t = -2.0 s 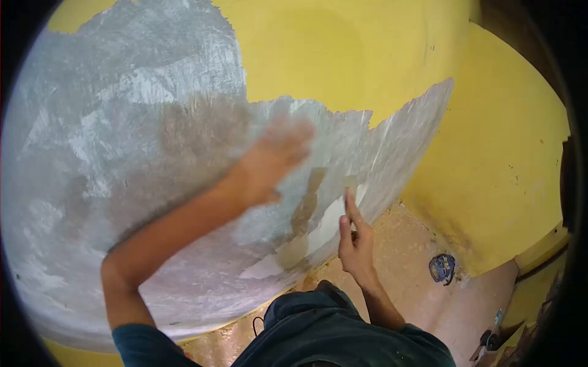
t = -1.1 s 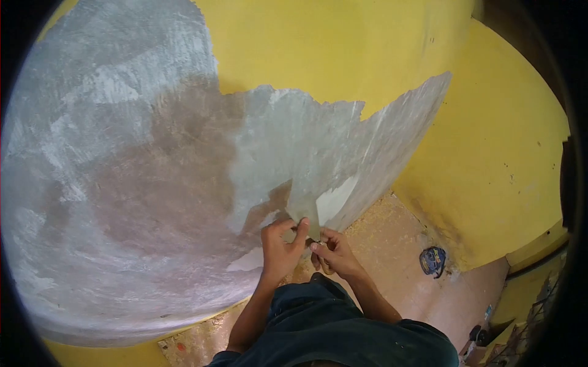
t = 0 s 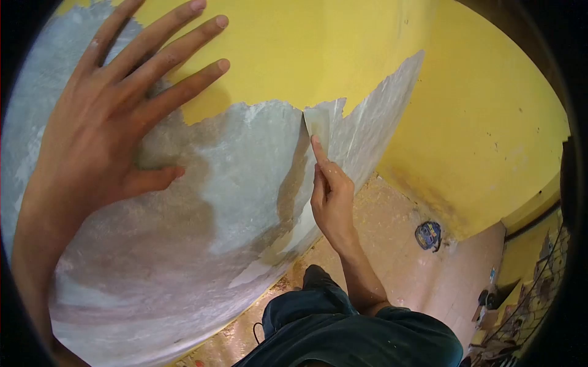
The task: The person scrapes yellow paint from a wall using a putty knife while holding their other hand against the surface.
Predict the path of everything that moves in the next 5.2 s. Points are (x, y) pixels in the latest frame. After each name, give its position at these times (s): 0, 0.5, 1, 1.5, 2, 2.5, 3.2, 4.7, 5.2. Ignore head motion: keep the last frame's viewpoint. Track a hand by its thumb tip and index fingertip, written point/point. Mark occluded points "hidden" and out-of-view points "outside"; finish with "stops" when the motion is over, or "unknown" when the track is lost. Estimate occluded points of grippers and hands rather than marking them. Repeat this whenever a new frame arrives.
metal putty knife with wooden handle: (321, 147) (319, 149) (325, 138) (328, 141) (322, 157) (324, 144) (325, 145) (331, 132) (328, 141)
left hand: (147, 179)/(215, 71) (166, 201)/(226, 105) (167, 209)/(218, 117) (167, 216)/(209, 126) (168, 211)/(212, 125) (166, 210)/(211, 126) (167, 211)/(211, 126) (176, 207)/(219, 126) (177, 208)/(217, 128)
right hand: (318, 175)/(315, 138) (317, 175)/(314, 140) (320, 165)/(320, 130) (323, 168)/(322, 132) (314, 180)/(315, 148) (314, 170)/(320, 136) (315, 172)/(321, 134) (324, 160)/(326, 121) (322, 167)/(324, 129)

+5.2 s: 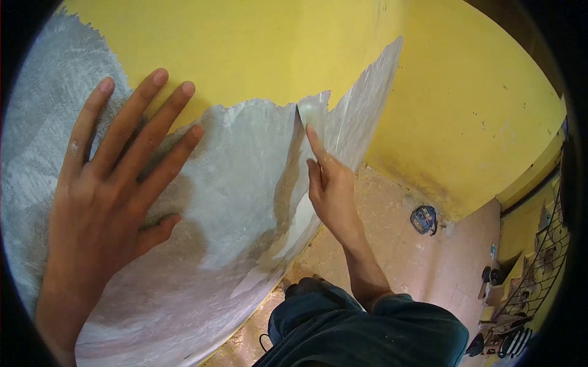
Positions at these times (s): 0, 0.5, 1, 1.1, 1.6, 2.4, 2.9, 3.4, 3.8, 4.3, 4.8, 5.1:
metal putty knife with wooden handle: (316, 138) (314, 148) (316, 140) (317, 143) (317, 135) (315, 131) (317, 126) (312, 135) (316, 125) (310, 137) (309, 138) (305, 147)
left hand: (163, 228)/(194, 137) (161, 230)/(194, 143) (163, 230)/(193, 145) (162, 228)/(192, 145) (162, 227)/(194, 144) (164, 230)/(193, 145) (165, 230)/(192, 147) (165, 232)/(193, 147) stops
right hand: (313, 166)/(311, 125) (310, 176)/(307, 136) (314, 169)/(311, 128) (312, 172)/(310, 131) (315, 163)/(312, 122) (312, 161)/(308, 118) (313, 160)/(311, 114) (308, 170)/(305, 125) (312, 157)/(310, 111) (307, 171)/(304, 127) (311, 173)/(303, 129) (306, 182)/(299, 137)

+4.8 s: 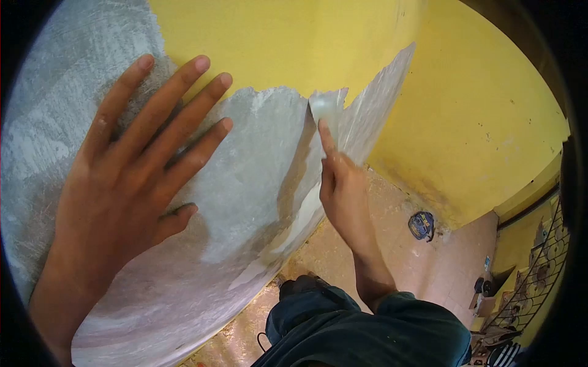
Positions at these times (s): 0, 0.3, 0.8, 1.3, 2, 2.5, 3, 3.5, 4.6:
right hand: (326, 167)/(323, 123) (321, 175)/(318, 131) (326, 160)/(325, 112) (322, 168)/(321, 121) (326, 170)/(321, 123) (326, 166)/(324, 116) (329, 160)/(325, 111) (329, 163)/(324, 116) (324, 173)/(314, 124)

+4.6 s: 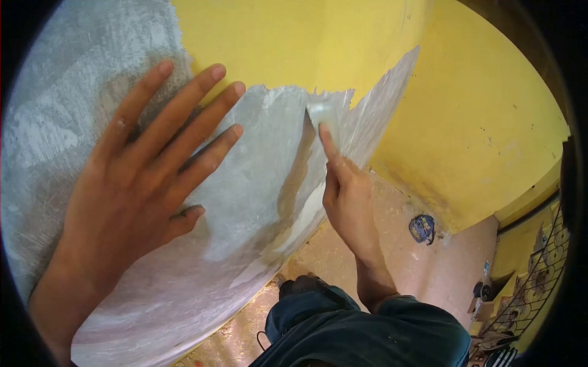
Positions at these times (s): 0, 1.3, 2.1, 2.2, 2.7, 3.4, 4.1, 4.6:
metal putty knife with wooden handle: (328, 137) (329, 136) (335, 122) (334, 125) (327, 133) (333, 112) (331, 128) (330, 131)
left hand: (188, 217)/(231, 138) (189, 219)/(229, 142) (187, 220)/(226, 144) (185, 221)/(225, 145) (183, 224)/(226, 146) (184, 221)/(226, 144) (187, 220)/(221, 147) (187, 221)/(220, 149)
right hand: (330, 173)/(323, 124) (328, 175)/(324, 126) (335, 162)/(330, 110) (333, 164)/(329, 113) (328, 173)/(322, 122) (332, 153)/(330, 100) (332, 167)/(326, 116) (332, 169)/(325, 118)

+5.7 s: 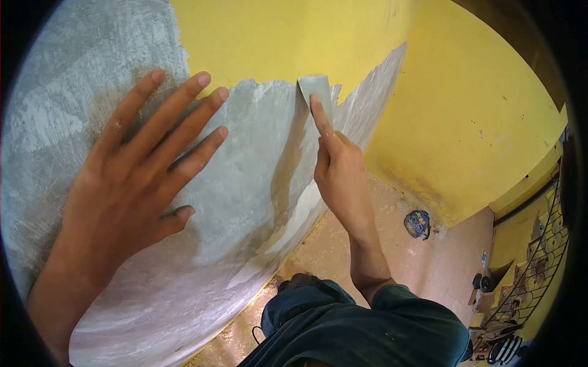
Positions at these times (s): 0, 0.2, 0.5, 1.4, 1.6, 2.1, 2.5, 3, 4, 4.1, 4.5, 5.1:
metal putty knife with wooden handle: (321, 110) (316, 122) (315, 119) (321, 109) (318, 109) (306, 159) (352, 202) (308, 196) (310, 135) (310, 140) (308, 131) (311, 133)
left hand: (183, 212)/(213, 140) (183, 215)/(213, 142) (179, 217)/(212, 143) (183, 213)/(212, 144) (183, 213)/(212, 144) (181, 211)/(220, 129) (291, 142)/(308, 96) (297, 186)/(294, 199) (305, 118)/(304, 148) (305, 123)/(302, 152) (300, 115)/(293, 152) (306, 124)/(300, 153)
right hand: (324, 149)/(315, 98) (320, 159)/(311, 107) (319, 158)/(311, 108) (324, 152)/(314, 100) (320, 153)/(312, 101) (313, 192)/(305, 147) (343, 224)/(347, 193) (325, 219)/(326, 171) (319, 169)/(316, 135) (320, 171)/(319, 136) (315, 174)/(311, 142) (323, 171)/(318, 129)

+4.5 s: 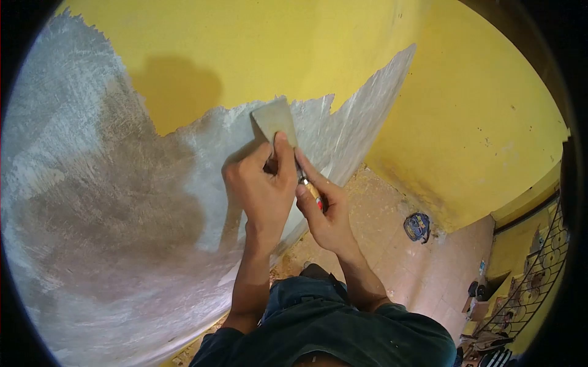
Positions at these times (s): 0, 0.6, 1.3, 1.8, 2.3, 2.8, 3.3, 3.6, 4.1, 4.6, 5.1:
metal putty knife with wooden handle: (288, 150) (291, 153) (310, 145) (309, 146) (306, 152) (311, 134) (310, 145) (311, 145) (303, 151) (311, 136) (306, 143)
left hand: (279, 134)/(270, 173) (285, 144)/(278, 174) (164, 240)/(131, 210) (173, 254)/(146, 223) (167, 271)/(143, 242) (175, 266)/(152, 239) (180, 234)/(166, 203) (167, 245)/(181, 204) (159, 158)/(208, 71) unknown
right hand: (294, 194)/(294, 159) (302, 192)/(298, 149) (314, 187)/(308, 142) (308, 189)/(306, 146) (309, 191)/(307, 149) (309, 173)/(310, 130) (308, 186)/(308, 140) (305, 192)/(306, 147) (301, 187)/(304, 143) (305, 178)/(309, 135) (307, 181)/(307, 139)

